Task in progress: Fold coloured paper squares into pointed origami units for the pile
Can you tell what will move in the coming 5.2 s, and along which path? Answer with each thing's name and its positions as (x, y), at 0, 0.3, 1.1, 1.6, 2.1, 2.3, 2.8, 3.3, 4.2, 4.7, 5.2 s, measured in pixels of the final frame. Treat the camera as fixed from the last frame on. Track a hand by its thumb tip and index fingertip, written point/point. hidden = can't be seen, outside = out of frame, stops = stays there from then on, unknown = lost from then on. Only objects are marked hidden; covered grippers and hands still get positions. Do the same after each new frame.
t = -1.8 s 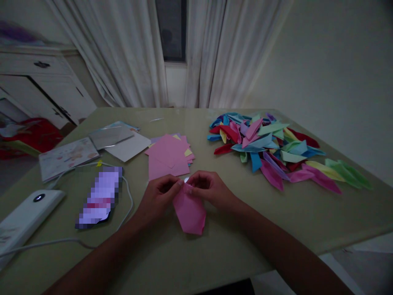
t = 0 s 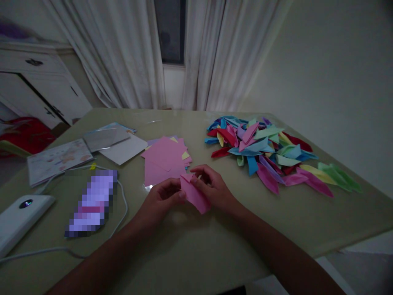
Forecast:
pink folded origami paper: (195, 193) (193, 198) (191, 198) (195, 201) (197, 204) (193, 203) (193, 202) (197, 210) (199, 212) (198, 193) (195, 184)
left hand: (187, 193)/(187, 188) (190, 202)/(186, 192) (183, 194)/(179, 191) (187, 200)/(188, 186) (186, 191)/(187, 192) (183, 189)/(184, 188) (184, 190)/(182, 184) (184, 187)/(184, 187) (186, 188)/(185, 187) (190, 197)/(186, 177) (190, 199)/(190, 185)
right hand: (190, 178)/(191, 175) (188, 186)/(184, 185) (192, 178)/(189, 177) (193, 179)/(191, 180) (195, 180)/(194, 178) (191, 190)/(191, 188) (190, 186)/(193, 188) (188, 189)/(191, 190) (188, 185)/(191, 188) (198, 171)/(199, 174) (199, 169)/(202, 166)

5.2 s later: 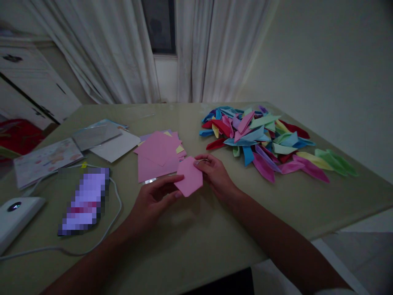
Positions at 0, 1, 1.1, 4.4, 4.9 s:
pink folded origami paper: (189, 177) (180, 182) (179, 180) (186, 171) (186, 171)
left hand: (183, 192)/(183, 178) (166, 175)/(167, 177) (164, 174)/(166, 175) unknown
right hand: (192, 162)/(196, 159) (185, 175)/(188, 178) (185, 175)/(188, 178) (193, 165)/(190, 156) (193, 165)/(191, 156)

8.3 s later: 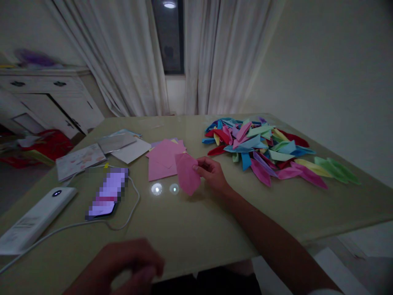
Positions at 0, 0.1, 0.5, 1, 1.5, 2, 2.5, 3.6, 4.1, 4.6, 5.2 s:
pink folded origami paper: (187, 174) (187, 174) (185, 183) (186, 187) (189, 185) (187, 184) (187, 187) (190, 196) (189, 193) (187, 194) (191, 195)
right hand: (193, 168)/(194, 165) (192, 168)/(194, 167) (188, 175)/(186, 165) (189, 173)/(187, 170) (189, 171)/(189, 174) (193, 165)/(192, 174) (195, 166)/(191, 171) (188, 173)/(191, 164) (187, 172)/(194, 170) (187, 175)/(191, 174) (185, 175)/(188, 172)

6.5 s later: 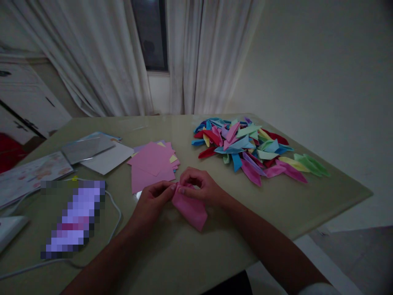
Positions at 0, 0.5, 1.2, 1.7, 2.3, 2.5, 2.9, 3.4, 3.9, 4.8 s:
pink folded origami paper: (190, 207) (186, 214) (189, 213) (188, 209) (189, 212) (190, 210) (191, 208) (192, 208) (193, 202) (172, 178)
left hand: (178, 184)/(178, 188) (179, 183)/(179, 187) (180, 184)/(179, 185) (176, 182)/(175, 184) (180, 185)/(178, 186) (179, 183)/(179, 184) (180, 185)/(180, 184) (181, 185)/(181, 184) (182, 187)/(181, 185) (162, 175)/(160, 177)
right hand: (178, 191)/(182, 188) (176, 197)/(182, 191) (178, 191)/(183, 188) (179, 191)/(185, 187) (180, 189)/(185, 187) (180, 188)/(185, 185) (179, 188)/(184, 186) (180, 187)/(184, 184) (180, 179)/(182, 179) (180, 181)/(188, 184)

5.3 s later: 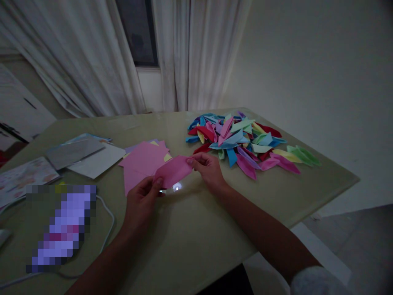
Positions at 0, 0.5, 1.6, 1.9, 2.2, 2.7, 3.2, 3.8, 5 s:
left hand: (165, 178)/(164, 181) (165, 179)/(156, 171) (166, 183)/(163, 180) (162, 177)/(164, 180) (162, 178)/(162, 176) (168, 182)/(164, 174) (166, 186)/(168, 168) (169, 184)/(167, 179) (165, 182)/(167, 180)
right hand: (186, 160)/(189, 160) (187, 159)/(188, 156) (184, 166)/(190, 165) (185, 164)/(185, 170) (183, 169)/(185, 174) (184, 170)/(185, 167) (185, 168)/(184, 168) (181, 181)/(181, 169) (183, 177)/(184, 175)

